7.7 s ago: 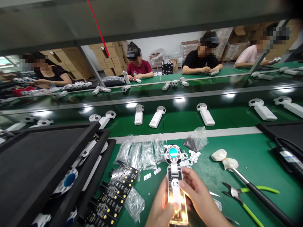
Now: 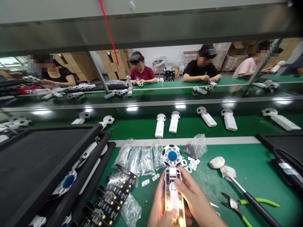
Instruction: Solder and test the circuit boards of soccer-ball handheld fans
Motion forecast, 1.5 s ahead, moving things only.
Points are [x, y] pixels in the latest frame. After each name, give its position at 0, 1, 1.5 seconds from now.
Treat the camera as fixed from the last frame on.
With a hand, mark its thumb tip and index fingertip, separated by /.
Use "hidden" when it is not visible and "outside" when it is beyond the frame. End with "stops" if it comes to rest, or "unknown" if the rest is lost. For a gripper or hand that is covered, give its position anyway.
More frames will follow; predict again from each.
soccer-ball handheld fan: [173, 183] [160, 181] [153, 184]
clear plastic fan cover: [175, 202] [160, 198] [154, 203]
white oblong button panel: [174, 197] [160, 191] [154, 199]
left hand: [176, 207]/[165, 175] [161, 193]/[159, 178] [154, 195]/[146, 175]
right hand: [175, 179]/[171, 170] [184, 176]/[181, 169] [195, 194]/[184, 193]

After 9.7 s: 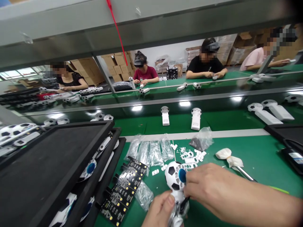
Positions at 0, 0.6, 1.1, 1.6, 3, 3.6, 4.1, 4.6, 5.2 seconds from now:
soccer-ball handheld fan: [177, 197] [176, 192] [167, 190] [159, 188] [154, 204] [156, 203] [159, 195] [163, 187] [175, 184]
clear plastic fan cover: [180, 213] [177, 211] [184, 204] [190, 199] [192, 192] [192, 192] [192, 192] [191, 186] [196, 193]
white oblong button panel: hidden hidden hidden [190, 199] [190, 189] [190, 189] [190, 189] [186, 186] [193, 193]
left hand: [173, 193]/[179, 197] [175, 185]/[181, 194] unknown
right hand: [193, 194]/[196, 202] [173, 207]/[176, 184] unknown

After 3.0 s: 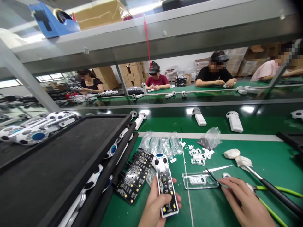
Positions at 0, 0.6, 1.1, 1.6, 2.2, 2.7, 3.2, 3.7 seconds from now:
soccer-ball handheld fan: [165, 183] [166, 183] [169, 177] [173, 170] [184, 171] [185, 167] [192, 171] [174, 181]
clear plastic fan cover: [200, 181] [200, 181] [200, 181] [199, 175] [203, 181] [204, 179] [211, 180] [302, 214]
white oblong button panel: [197, 180] [197, 180] [197, 180] [194, 173] [200, 180] [200, 175] [215, 198] [215, 198]
black tweezers: [216, 180] [216, 179] hidden hidden hidden [260, 224] stops
left hand: [171, 195]/[168, 177] [172, 195]/[174, 181] unknown
right hand: [220, 186]/[216, 175] [223, 192]/[218, 183] [214, 190]/[204, 171] [212, 185]/[201, 170] [209, 197]/[206, 175] [211, 191]/[208, 177] [211, 185]/[210, 177] [302, 222]/outside

